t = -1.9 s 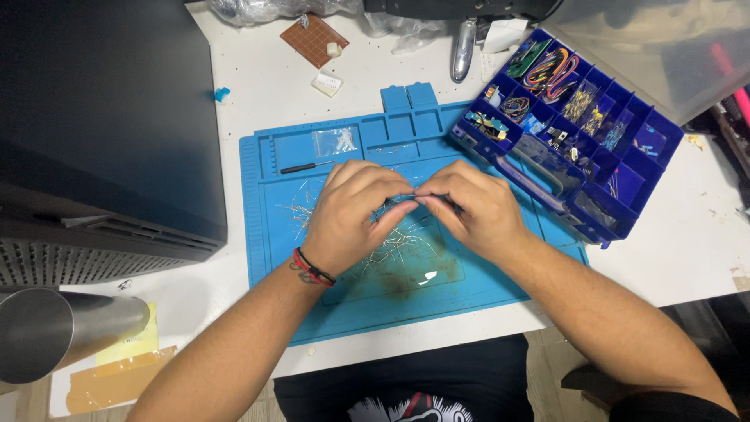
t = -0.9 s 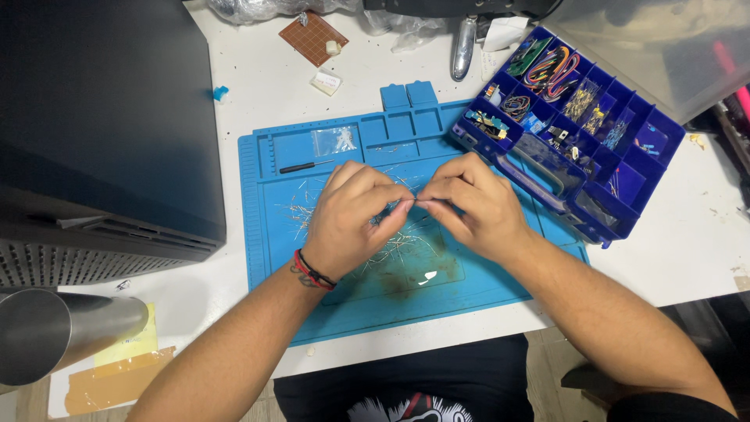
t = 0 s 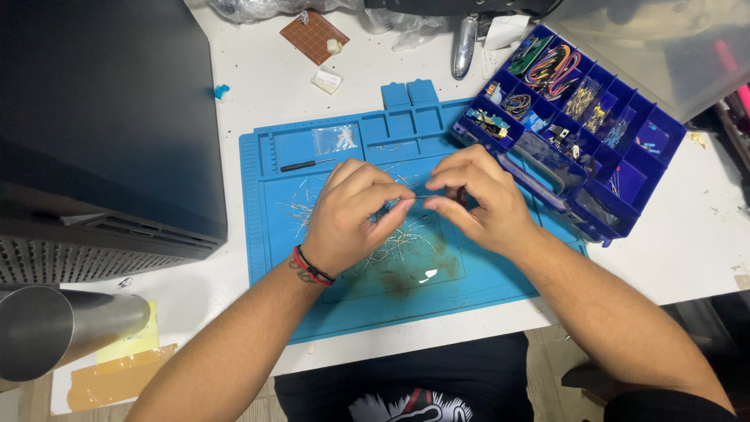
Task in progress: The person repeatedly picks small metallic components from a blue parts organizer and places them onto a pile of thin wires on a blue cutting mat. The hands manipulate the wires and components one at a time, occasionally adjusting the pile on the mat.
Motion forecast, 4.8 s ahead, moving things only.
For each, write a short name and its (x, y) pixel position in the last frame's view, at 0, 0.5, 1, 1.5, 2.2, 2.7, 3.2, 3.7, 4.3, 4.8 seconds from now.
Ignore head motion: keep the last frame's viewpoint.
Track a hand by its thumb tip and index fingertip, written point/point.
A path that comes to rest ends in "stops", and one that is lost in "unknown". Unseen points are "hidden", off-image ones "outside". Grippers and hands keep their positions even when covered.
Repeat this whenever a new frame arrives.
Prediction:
small resistor with wire leads: (421, 197) (423, 202) (610, 91) hidden hidden hidden hidden hidden hidden hidden
small resistor with wire leads: hidden hidden hidden hidden hidden (412, 193) (413, 190) (416, 192) (418, 195) (424, 202)
left hand: (409, 200)/(412, 199) (414, 203)/(416, 197) (414, 200)/(412, 188) (407, 193)/(409, 185) (376, 189)/(399, 179) (402, 199)/(403, 195) (403, 192)/(406, 188) (406, 197)/(411, 194) (413, 203)/(412, 180) (416, 204)/(416, 206)
right hand: (428, 195)/(429, 188) (432, 195)/(429, 197) (636, 85)/(627, 82) (682, 62)/outside (413, 202)/(421, 199) (416, 195)/(424, 193) (422, 189)/(424, 184) (420, 193)/(422, 189) (428, 190)/(431, 188) (424, 196)/(427, 197)

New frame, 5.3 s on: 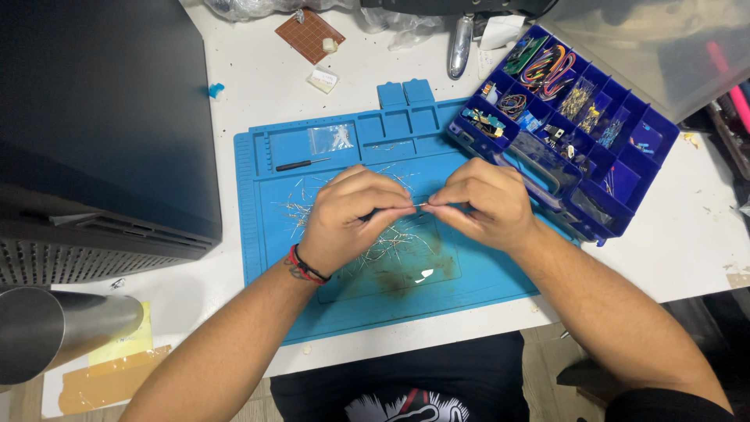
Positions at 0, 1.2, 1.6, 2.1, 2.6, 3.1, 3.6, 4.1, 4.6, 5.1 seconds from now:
small resistor with wire leads: (418, 206) (416, 209) (422, 208) (419, 210) (422, 208) (595, 90) hidden hidden hidden hidden
left hand: (413, 207)/(414, 205) (417, 214)/(418, 201) (414, 212)/(417, 211) (418, 218)/(418, 201) (416, 213)/(415, 211) (416, 215)/(412, 207) (404, 211)/(403, 206) (392, 206)/(399, 201) (406, 203)/(407, 201) (412, 197)/(415, 196)
right hand: (424, 200)/(427, 199) (424, 204)/(427, 205) (427, 205)/(433, 206) (430, 208)/(437, 207) (433, 199)/(430, 202) (627, 85)/(612, 76) (445, 202)/(450, 193) (415, 205)/(419, 205) (418, 205)/(425, 200) (426, 192)/(426, 193)

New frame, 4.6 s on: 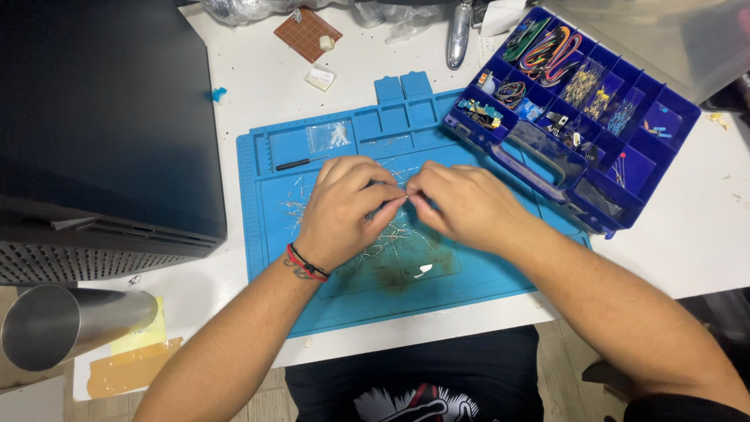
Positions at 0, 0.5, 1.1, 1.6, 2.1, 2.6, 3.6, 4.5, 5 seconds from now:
small resistor with wire leads: (407, 195) (406, 194) (411, 198) (415, 208) (410, 204) (418, 197) hidden hidden hidden
right hand: (412, 201)/(419, 196) (415, 188)/(415, 190) (415, 194)/(416, 194) (417, 205)/(423, 205) (416, 199)/(414, 202) (438, 189)/(429, 191) (680, 37)/(715, 2) (412, 208)/(423, 202) (413, 202)/(423, 201)

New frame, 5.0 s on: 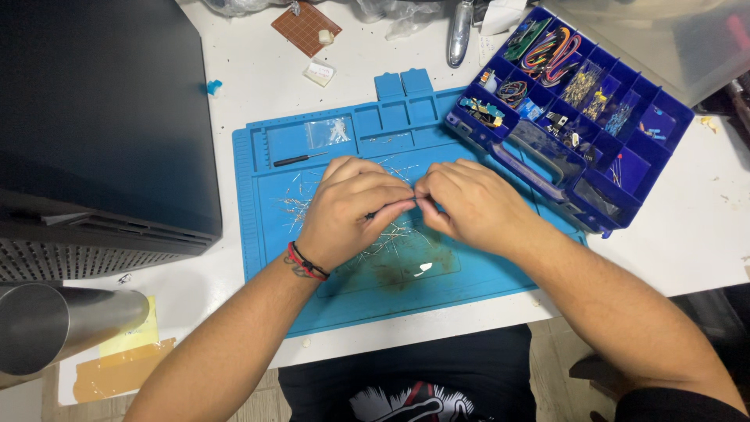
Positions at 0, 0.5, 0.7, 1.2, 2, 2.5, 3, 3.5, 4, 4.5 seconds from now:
small resistor with wire leads: (415, 198) (416, 203) (416, 201) (416, 199) (642, 83) hidden hidden hidden hidden hidden
left hand: (410, 203)/(412, 198) (409, 204)/(413, 204) (408, 203)/(412, 203) (404, 200)/(408, 201) (393, 188)/(395, 182) (393, 190)/(396, 185) (361, 177)/(375, 175) (367, 166)/(374, 158) (386, 199)/(388, 188) (395, 196)/(396, 191)
right hand: (416, 199)/(426, 198) (421, 202)/(426, 203) (421, 200)/(426, 201) (420, 196)/(425, 194) (692, 54)/(678, 67) (684, 49)/outside (406, 188)/(405, 162) (406, 196)/(406, 192) (401, 191)/(411, 191) (407, 196)/(410, 193)

